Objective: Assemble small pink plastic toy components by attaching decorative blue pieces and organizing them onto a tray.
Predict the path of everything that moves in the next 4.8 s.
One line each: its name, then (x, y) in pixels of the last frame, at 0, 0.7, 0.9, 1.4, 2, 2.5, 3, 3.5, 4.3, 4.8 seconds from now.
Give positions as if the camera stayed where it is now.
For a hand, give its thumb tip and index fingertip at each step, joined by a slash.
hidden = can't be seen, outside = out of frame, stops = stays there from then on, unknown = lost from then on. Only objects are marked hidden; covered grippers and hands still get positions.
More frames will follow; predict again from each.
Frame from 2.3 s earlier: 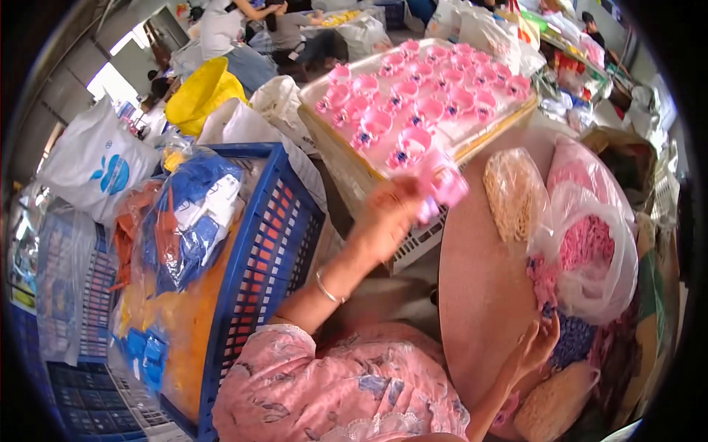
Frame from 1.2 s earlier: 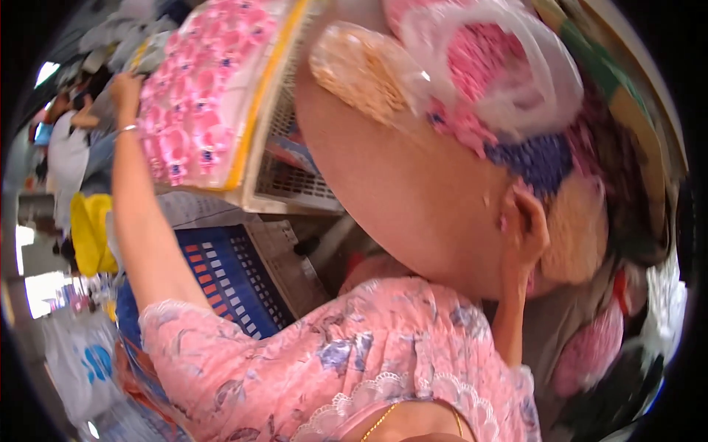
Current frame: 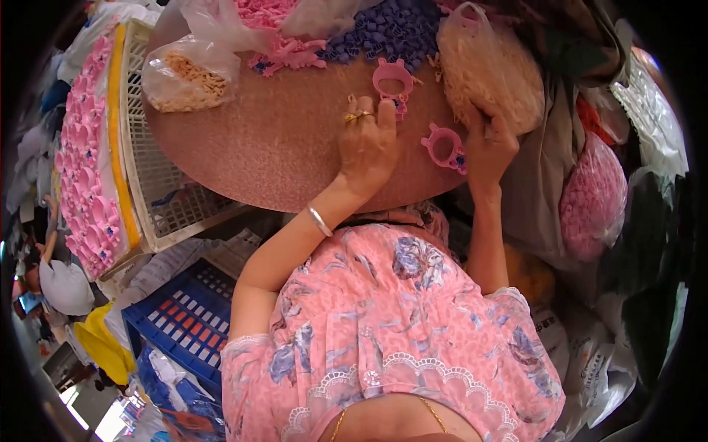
pink ring-shaped toy body: (393, 84) (328, 122) (325, 126) (326, 127) (318, 126) (277, 132) (279, 131) (273, 127) (306, 144) (320, 154)
left hand: (394, 124)/(389, 112) (334, 160)/(313, 145) (334, 161)/(305, 145) (331, 155)/(307, 141) (330, 156)/(300, 144) (290, 156)/(263, 155) (294, 153)/(265, 153) (290, 147)/(263, 150) (313, 169)/(283, 166) (324, 186)/(295, 174)
right hand: (473, 108)/(474, 99) (427, 80)/(423, 73) (423, 80)/(421, 76) (333, 131)/(322, 114) (347, 124)/(332, 116) (377, 69)/(373, 62) (243, 76)/(242, 78) (255, 68)/(252, 65) (267, 96)/(252, 96) (299, 105)/(287, 99)

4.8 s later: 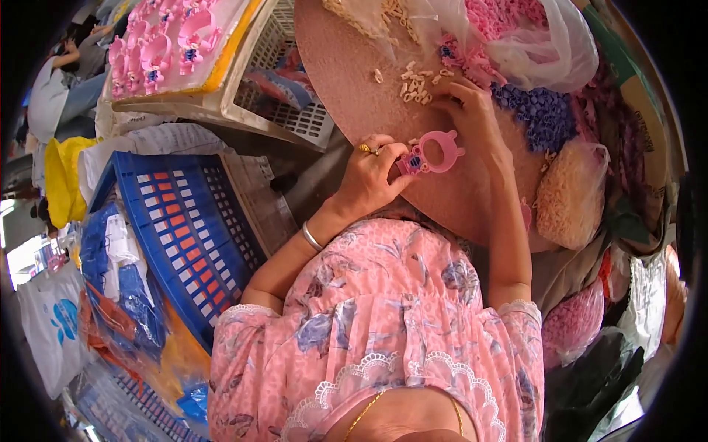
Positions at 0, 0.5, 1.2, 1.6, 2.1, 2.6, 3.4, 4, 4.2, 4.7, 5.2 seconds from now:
pink ring-shaped toy body: (434, 152) (419, 122) (438, 136) (438, 143) (430, 141) (436, 126) (429, 139) (430, 142) (425, 137) (418, 129) (414, 108)
small pink toy limb: hidden hidden hidden hidden hidden hidden hidden hidden hidden (487, 94) (479, 131)
left hand: (413, 178)/(405, 150) (406, 147)/(393, 122) (429, 161)/(413, 131) (427, 171)/(416, 142) (427, 183)/(416, 161) (417, 159)/(417, 129) (399, 162)/(416, 141) (405, 172)/(421, 147) (406, 169)/(417, 144) (408, 155)/(411, 131) (383, 115)/(394, 118)
right hand: (441, 102)/(437, 90) (464, 103)/(461, 98) (449, 143)/(445, 128) (446, 158)/(438, 144) (430, 154)/(428, 148) (508, 150)/(507, 138) (447, 141)/(438, 136) (446, 138)/(437, 138) (452, 135)/(454, 132) (488, 92)/(495, 86) (475, 134)/(475, 124)

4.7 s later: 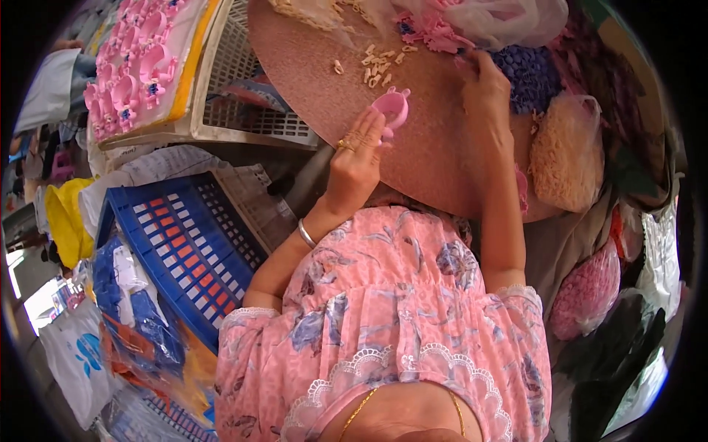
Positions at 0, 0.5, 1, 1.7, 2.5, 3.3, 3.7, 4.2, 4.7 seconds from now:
pink ring-shaped toy body: (391, 112) (382, 91) (393, 90) (412, 95) (424, 105) (421, 105) (403, 103) (394, 103) (397, 95)
small pink toy limb: (460, 63) (457, 102) (442, 123) (436, 128) (432, 138) (429, 135) (411, 126) (402, 123) (405, 114)
left hand: (385, 140)/(383, 115) (352, 105)/(365, 105) (359, 102)/(373, 104) (374, 108)/(394, 96) (385, 119)/(397, 98) (385, 119)/(391, 100) (380, 119)/(384, 104) (361, 112)/(370, 100) (364, 102)/(375, 91)
right hand: (461, 61)/(467, 54) (452, 106)/(451, 95) (435, 123)/(422, 106) (434, 128)/(428, 125) (416, 149)/(426, 139) (419, 143)/(424, 138) (406, 137)/(407, 128) (470, 55)/(471, 41) (453, 89)/(447, 76)

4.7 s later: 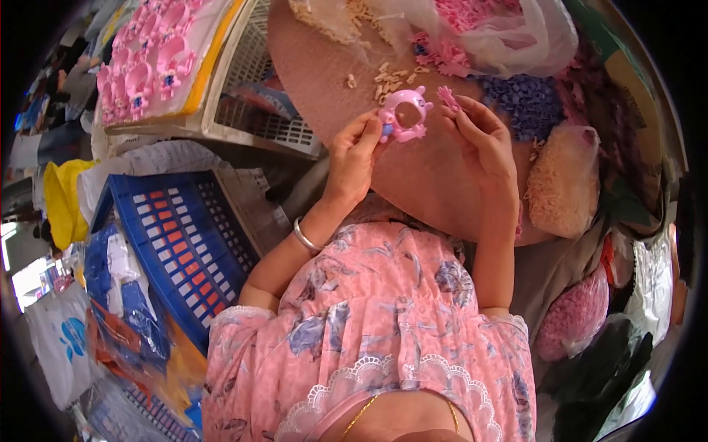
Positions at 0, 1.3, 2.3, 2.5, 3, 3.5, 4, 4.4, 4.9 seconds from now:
pink ring-shaped toy body: (404, 115) (427, 133) (375, 112) (183, 114) outside hidden hidden hidden hidden
pink ring-shaped toy body: (512, 219) (512, 219) (512, 219) (512, 219) (512, 219) (512, 219) (512, 219) (510, 213) (477, 190)
small pink toy limb: (447, 97) (422, 151) hidden hidden hidden hidden hidden hidden hidden
left hand: (372, 119)/(383, 109) (404, 141)/(408, 130) (341, 131)/(345, 112) (208, 148)/(176, 136) (228, 3)/outside (231, 17)/(213, 16) (375, 133)/(382, 108) (394, 148)/(402, 131) (396, 150)/(405, 135)
right hand: (458, 113)/(454, 100) (425, 152)/(432, 145) (491, 131)/(497, 116) (490, 134)/(491, 122) (486, 135)/(484, 127) (498, 158)/(497, 151) (440, 206)/(453, 197) (485, 213)/(535, 213) (455, 210)/(504, 190)

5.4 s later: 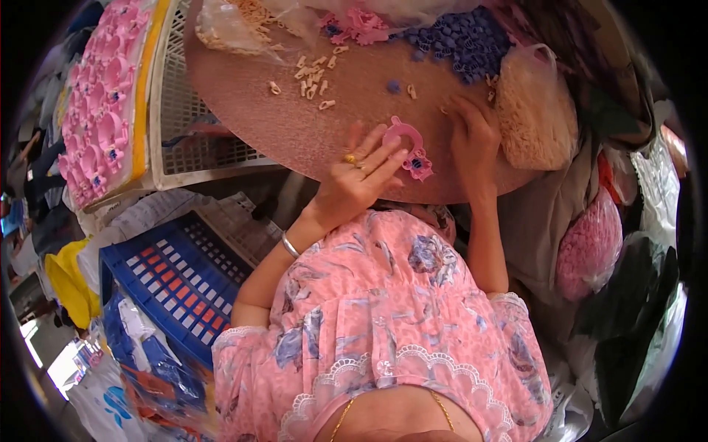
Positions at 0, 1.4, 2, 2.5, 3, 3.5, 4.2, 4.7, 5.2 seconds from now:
pink ring-shaped toy body: (406, 147) (370, 109) (376, 108) (356, 139) (361, 122) (371, 110) (369, 113) (369, 126) (380, 109)
left hand: (394, 178)/(400, 152) (384, 157)/(390, 129) (385, 143)/(363, 124) (374, 145)/(352, 134) (379, 148)/(351, 134) (379, 146)/(362, 126) (376, 146)/(357, 125) (380, 152)/(363, 134) (372, 146)/(360, 117)
right hand: (462, 114)/(459, 99) (467, 116)/(464, 102) (426, 105)/(413, 90) (333, 99)/(336, 94) (351, 94)/(343, 83) (387, 121)/(375, 112) (383, 119)/(377, 118) (396, 122)/(372, 115) (405, 96)/(397, 87)

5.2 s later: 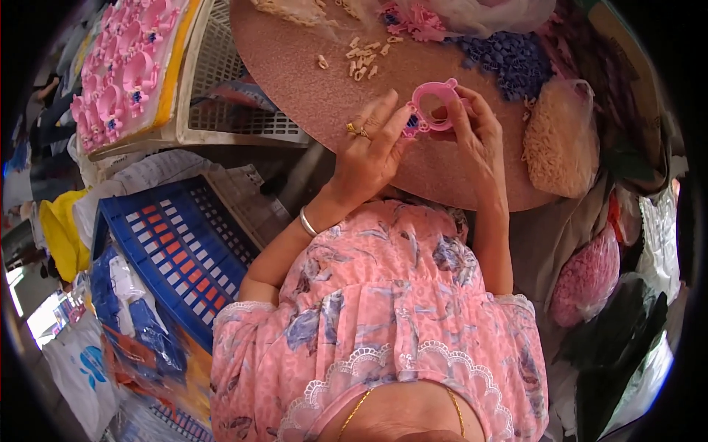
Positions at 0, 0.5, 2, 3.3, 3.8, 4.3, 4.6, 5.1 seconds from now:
pink ring-shaped toy body: (433, 107) (413, 109) (379, 71) (414, 90) (415, 95) (379, 92) (379, 89) (404, 91)
small pink toy limb: hidden hidden (425, 93) (418, 124) (420, 119) (389, 110) (390, 106) hidden
small pink toy limb: hidden hidden (415, 61) (415, 61) (415, 61) (415, 61) (417, 55) (396, 114)
left hand: (412, 141)/(408, 110) (394, 142)/(399, 112) (354, 94)/(363, 89) (377, 106)/(395, 93) (385, 113)/(391, 95) (353, 100)/(365, 95) (355, 96)/(369, 93) (378, 106)/(386, 95)
right hand: (453, 100)/(444, 89) (436, 107)/(431, 97) (430, 102)/(420, 91) (421, 130)/(431, 118) (413, 125)/(439, 106) (425, 69)/(421, 52) (433, 57)/(431, 49) (399, 117)/(412, 102)

